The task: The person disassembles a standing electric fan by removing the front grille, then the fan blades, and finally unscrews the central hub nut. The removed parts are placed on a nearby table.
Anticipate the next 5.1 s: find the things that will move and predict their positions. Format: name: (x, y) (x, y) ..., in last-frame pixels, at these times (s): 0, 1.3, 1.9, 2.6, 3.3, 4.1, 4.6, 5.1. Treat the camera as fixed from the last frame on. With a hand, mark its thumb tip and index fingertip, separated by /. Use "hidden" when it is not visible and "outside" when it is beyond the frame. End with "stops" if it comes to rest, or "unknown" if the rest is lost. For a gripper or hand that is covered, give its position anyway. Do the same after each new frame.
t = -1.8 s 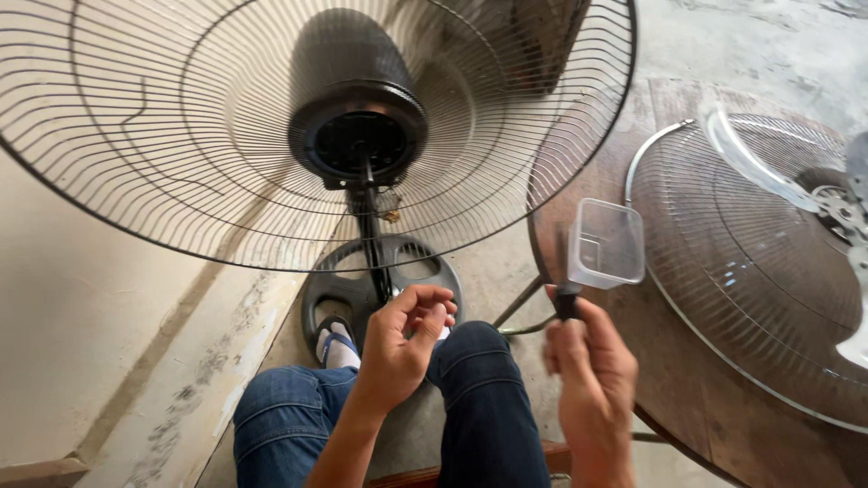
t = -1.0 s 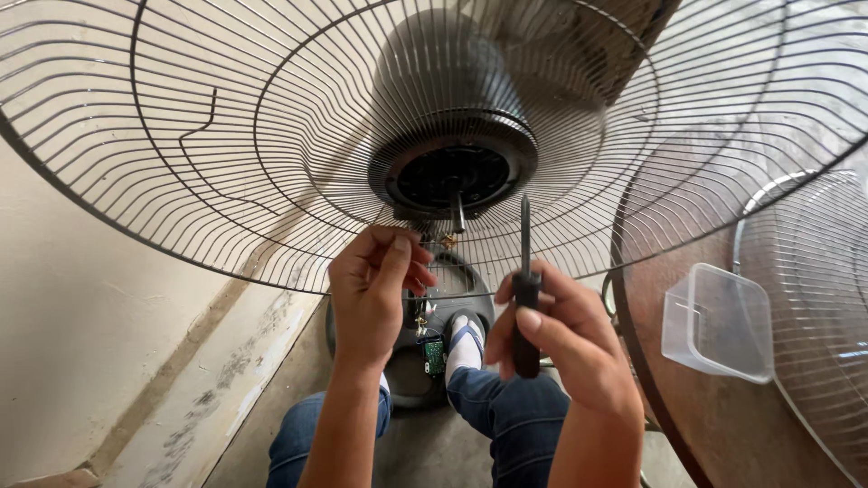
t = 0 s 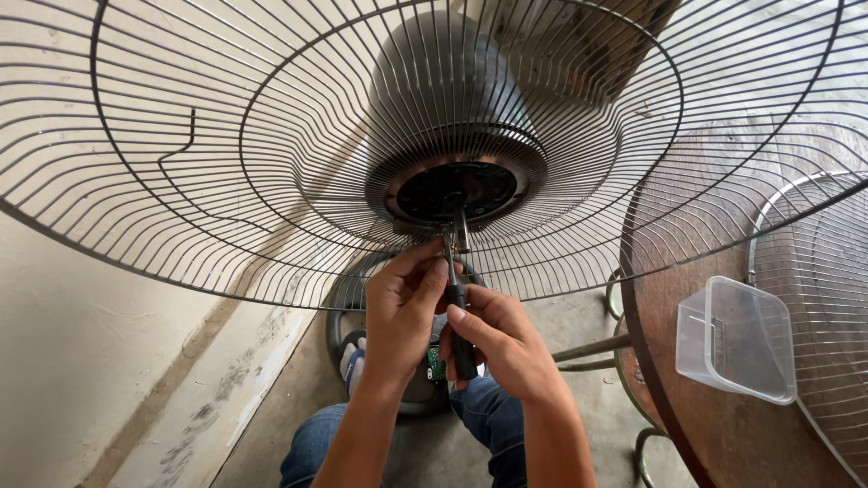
black-handled screwdriver: (456, 298) (457, 287) (458, 320) (467, 303) (461, 292) (456, 298) stops
left hand: (441, 263)/(448, 243) (445, 231)/(452, 252) (459, 223)/(470, 257) (464, 223)/(480, 253) (436, 232)/(433, 257) (450, 252)/(460, 268) (448, 249)/(466, 265) (446, 247)/(469, 264)
right hand: (454, 307)/(437, 310) (470, 281)/(457, 310) (465, 289)/(447, 309) (479, 284)/(460, 303) (482, 283)/(452, 296) (479, 309)/(442, 328) (455, 325)/(437, 321) (448, 348)/(438, 338)

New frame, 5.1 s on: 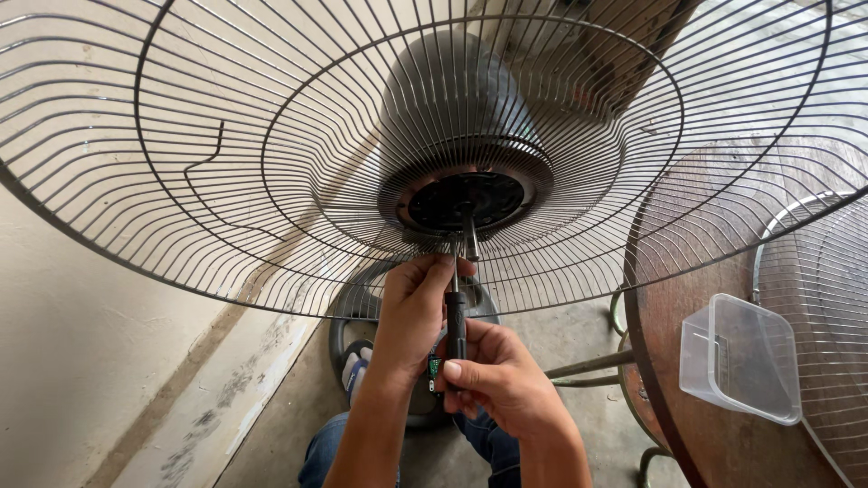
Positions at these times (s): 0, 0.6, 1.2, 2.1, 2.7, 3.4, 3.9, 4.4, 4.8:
left hand: (447, 256)/(470, 274) (444, 252)/(472, 267) (447, 253)/(474, 268) (449, 255)/(475, 268) (445, 254)/(472, 266) (446, 255)/(475, 266) (443, 252)/(472, 265) (440, 253)/(470, 263) (450, 274)/(464, 284)
right hand: (448, 358)/(438, 347) (462, 358)/(441, 348) (469, 355)/(452, 354) (463, 359)/(446, 358) (457, 362)/(443, 360) (472, 356)/(453, 356) (470, 355)/(449, 353) stops

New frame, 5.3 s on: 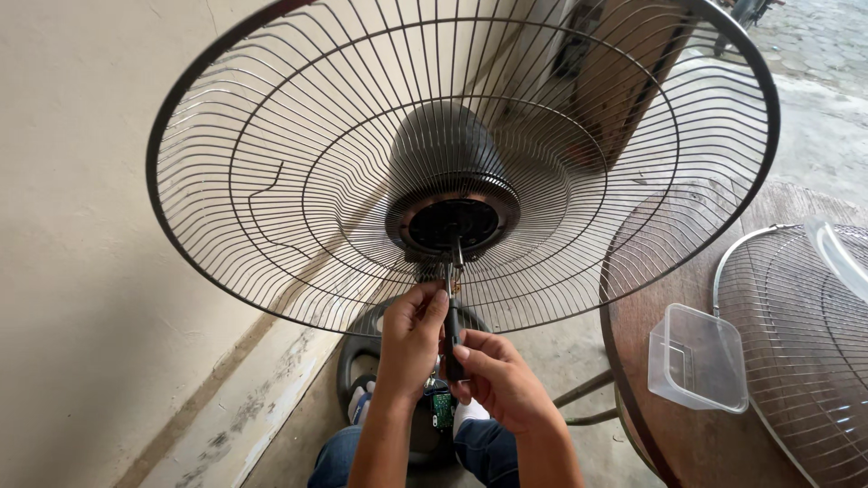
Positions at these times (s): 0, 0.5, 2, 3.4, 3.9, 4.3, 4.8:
right hand: (460, 348)/(446, 348) (458, 349)/(449, 352) (456, 350)/(434, 353) (457, 353)/(433, 340) (443, 360)/(425, 339) (448, 350)/(430, 342) (460, 351)/(438, 344)

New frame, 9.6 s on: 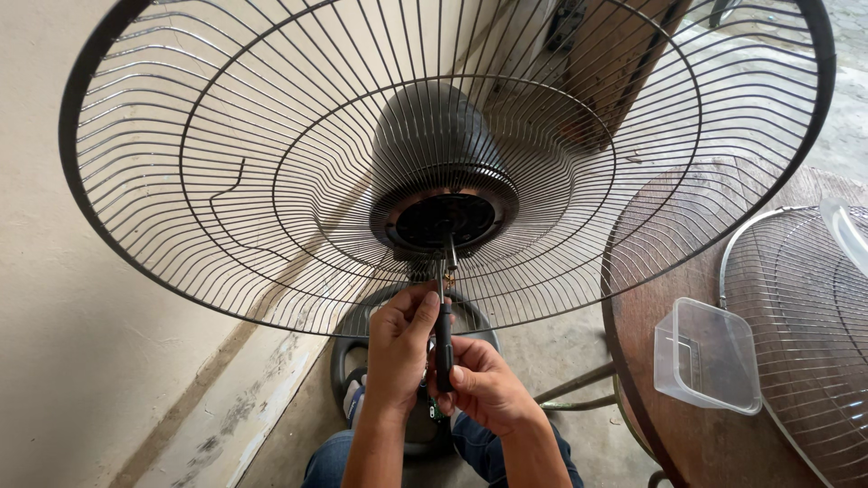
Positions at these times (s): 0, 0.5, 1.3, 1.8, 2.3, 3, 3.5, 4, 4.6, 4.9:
right hand: (454, 366)/(431, 359) (452, 358)/(431, 360) (459, 358)/(431, 361) (454, 368)/(433, 360) (458, 361)/(432, 363) (461, 358)/(435, 361) (468, 354)/(436, 359) (465, 365)/(436, 359) (459, 371)/(432, 366) (457, 357)/(431, 360)

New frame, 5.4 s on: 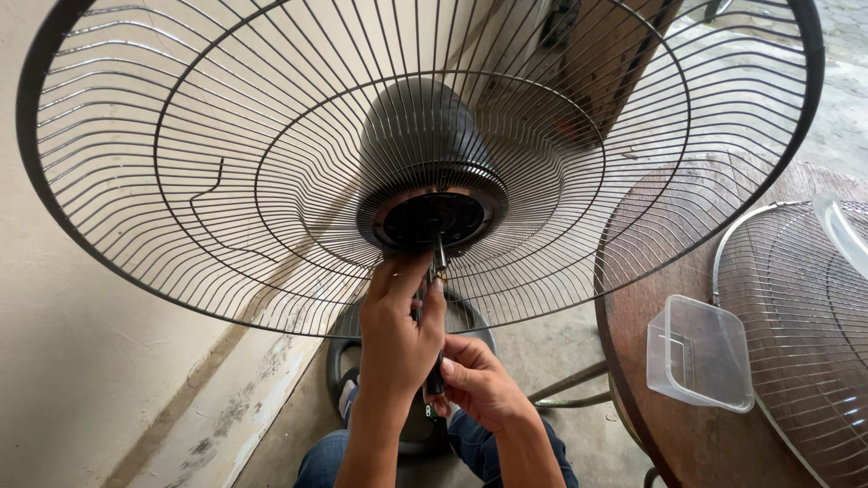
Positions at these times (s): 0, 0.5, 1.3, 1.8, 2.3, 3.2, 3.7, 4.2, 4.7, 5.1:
black-handled screwdriver: (431, 363) (433, 369) (433, 364) (437, 358) (436, 355) (441, 356) (480, 336) (491, 329) (503, 323) (510, 321)
small metal screw: hidden hidden hidden hidden hidden (438, 276) (488, 294) (593, 335) hidden hidden
left hand: (436, 282)/(433, 246) (438, 281)/(433, 248) (429, 278)/(428, 255) (433, 268)/(431, 254) (428, 266)/(423, 265) (439, 280)/(437, 277) (485, 303)/(483, 297) (591, 340)/(584, 332) (705, 363)/(712, 348) (718, 372)/(718, 350)
right hand: (445, 359)/(418, 352) (443, 362)/(417, 355) (434, 362)/(416, 320) (429, 362)/(421, 330) (425, 367)/(428, 348) (433, 370)/(422, 348) (468, 355)/(454, 338) (497, 342)/(495, 348) (489, 334)/(484, 336) (496, 331)/(492, 335)

